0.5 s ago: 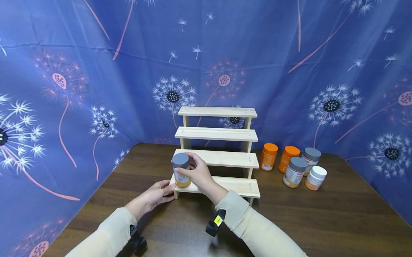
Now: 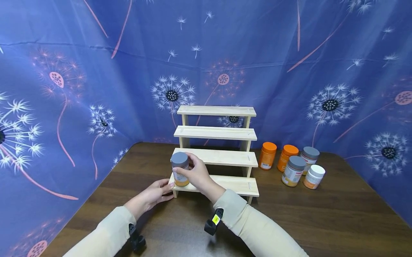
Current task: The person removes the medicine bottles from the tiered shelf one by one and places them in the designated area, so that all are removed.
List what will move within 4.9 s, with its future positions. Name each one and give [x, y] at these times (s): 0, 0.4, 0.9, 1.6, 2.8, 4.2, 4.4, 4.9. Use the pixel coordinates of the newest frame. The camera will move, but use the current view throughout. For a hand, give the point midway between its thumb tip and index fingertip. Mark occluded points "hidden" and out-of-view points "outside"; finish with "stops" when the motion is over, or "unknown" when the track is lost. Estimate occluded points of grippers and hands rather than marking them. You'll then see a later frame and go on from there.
gray-capped medicine bottle with white and orange label: [181, 170] [181, 170] [182, 169] [193, 166] [225, 152] [258, 149] [265, 149] [271, 155]
right hand: [180, 161] [179, 161] [180, 162] [193, 156] [228, 142] [263, 137] [271, 137] [277, 144]

